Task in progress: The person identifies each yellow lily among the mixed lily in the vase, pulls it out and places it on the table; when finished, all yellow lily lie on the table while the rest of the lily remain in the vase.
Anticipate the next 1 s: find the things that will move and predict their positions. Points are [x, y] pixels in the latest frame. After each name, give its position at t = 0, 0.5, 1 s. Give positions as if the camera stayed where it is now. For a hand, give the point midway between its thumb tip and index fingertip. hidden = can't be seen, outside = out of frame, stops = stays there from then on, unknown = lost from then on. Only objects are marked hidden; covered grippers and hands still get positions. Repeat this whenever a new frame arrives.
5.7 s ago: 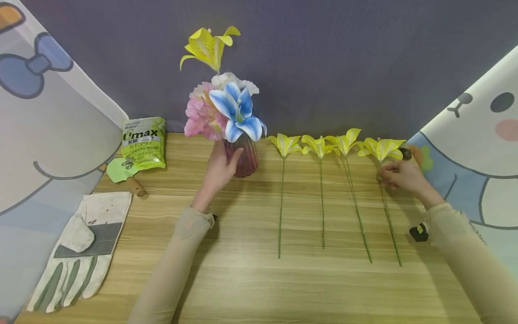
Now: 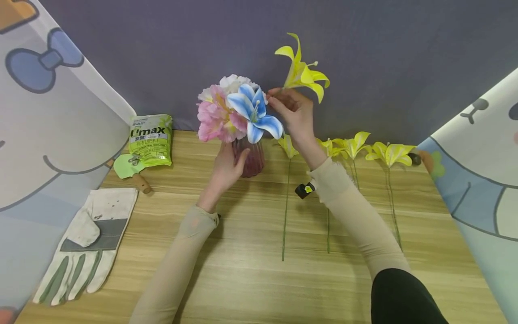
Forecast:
yellow lily: [295, 78] [325, 63] [343, 51]
right hand: [269, 92] [296, 73] [314, 61]

